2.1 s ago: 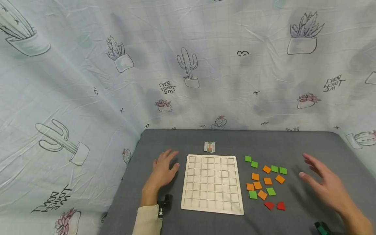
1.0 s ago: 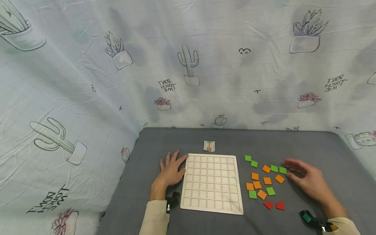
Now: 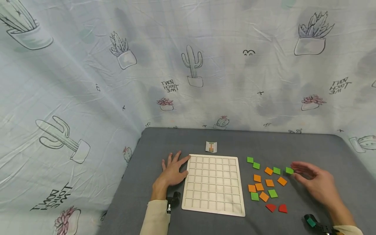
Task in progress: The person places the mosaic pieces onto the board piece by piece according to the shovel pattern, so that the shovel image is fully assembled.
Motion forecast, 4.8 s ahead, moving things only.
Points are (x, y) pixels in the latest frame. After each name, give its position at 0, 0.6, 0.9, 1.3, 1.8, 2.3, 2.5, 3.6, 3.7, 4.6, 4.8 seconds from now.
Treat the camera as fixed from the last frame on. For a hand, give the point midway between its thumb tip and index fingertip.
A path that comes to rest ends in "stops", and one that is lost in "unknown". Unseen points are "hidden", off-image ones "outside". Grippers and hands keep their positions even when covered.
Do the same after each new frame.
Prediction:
green square tile: (289, 170) (279, 164) (266, 159) (246, 153) (228, 151) (212, 152) (210, 155) (207, 159) stops
right hand: (292, 171) (282, 165) (268, 160) (248, 153) (229, 150) (213, 151) (210, 154) (205, 158) (205, 158) (209, 159) (214, 160)

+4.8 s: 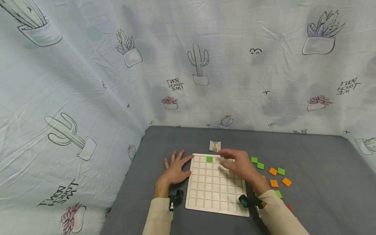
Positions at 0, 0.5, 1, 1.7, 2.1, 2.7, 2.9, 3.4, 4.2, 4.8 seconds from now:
green square tile: (281, 171) (281, 171) (281, 171) (281, 171) (281, 171) (281, 171) (281, 172) (282, 171) (265, 160) (239, 155)
right hand: (218, 159) (235, 167) (258, 171) (287, 177) (291, 175) (285, 173) (283, 173) (284, 173) (267, 161) (240, 156)

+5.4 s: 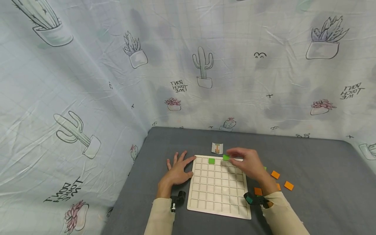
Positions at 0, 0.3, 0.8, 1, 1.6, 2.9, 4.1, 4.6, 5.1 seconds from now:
green square tile: (226, 157) (223, 159) (219, 160) stops
right hand: (228, 158) (223, 159) (219, 160) (218, 161) (217, 162) (229, 170) (281, 193) (283, 196) (280, 197)

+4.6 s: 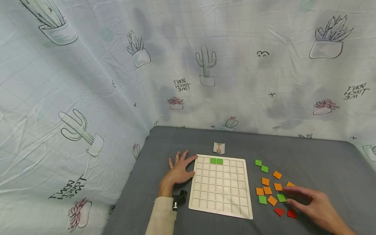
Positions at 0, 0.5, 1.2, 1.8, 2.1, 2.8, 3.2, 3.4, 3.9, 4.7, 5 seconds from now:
green square tile: (281, 198) (281, 198) (281, 198) (281, 195) (277, 189) (255, 171) (245, 165) (239, 163) (232, 162) (226, 161) (226, 162)
right hand: (285, 197) (282, 198) (282, 199) (284, 196) (279, 190) (257, 171) (246, 165) (241, 163) (232, 161) (226, 162) (225, 162)

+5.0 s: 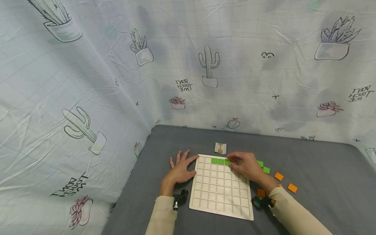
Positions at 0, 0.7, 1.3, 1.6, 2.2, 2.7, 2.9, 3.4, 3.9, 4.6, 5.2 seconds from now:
right hand: (227, 162) (228, 163) (227, 162) (230, 161) (248, 167) (272, 175) (282, 180) (301, 189) (306, 191) (298, 189) (295, 189)

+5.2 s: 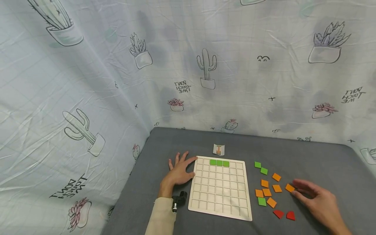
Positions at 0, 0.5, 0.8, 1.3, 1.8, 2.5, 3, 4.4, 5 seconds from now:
orange square tile: (290, 188) (289, 189) (290, 187) (275, 175) (248, 168) (224, 166) (220, 168) stops
right hand: (292, 188) (292, 190) (293, 187) (276, 176) (249, 168) (224, 166) (220, 168) (220, 168) (239, 170)

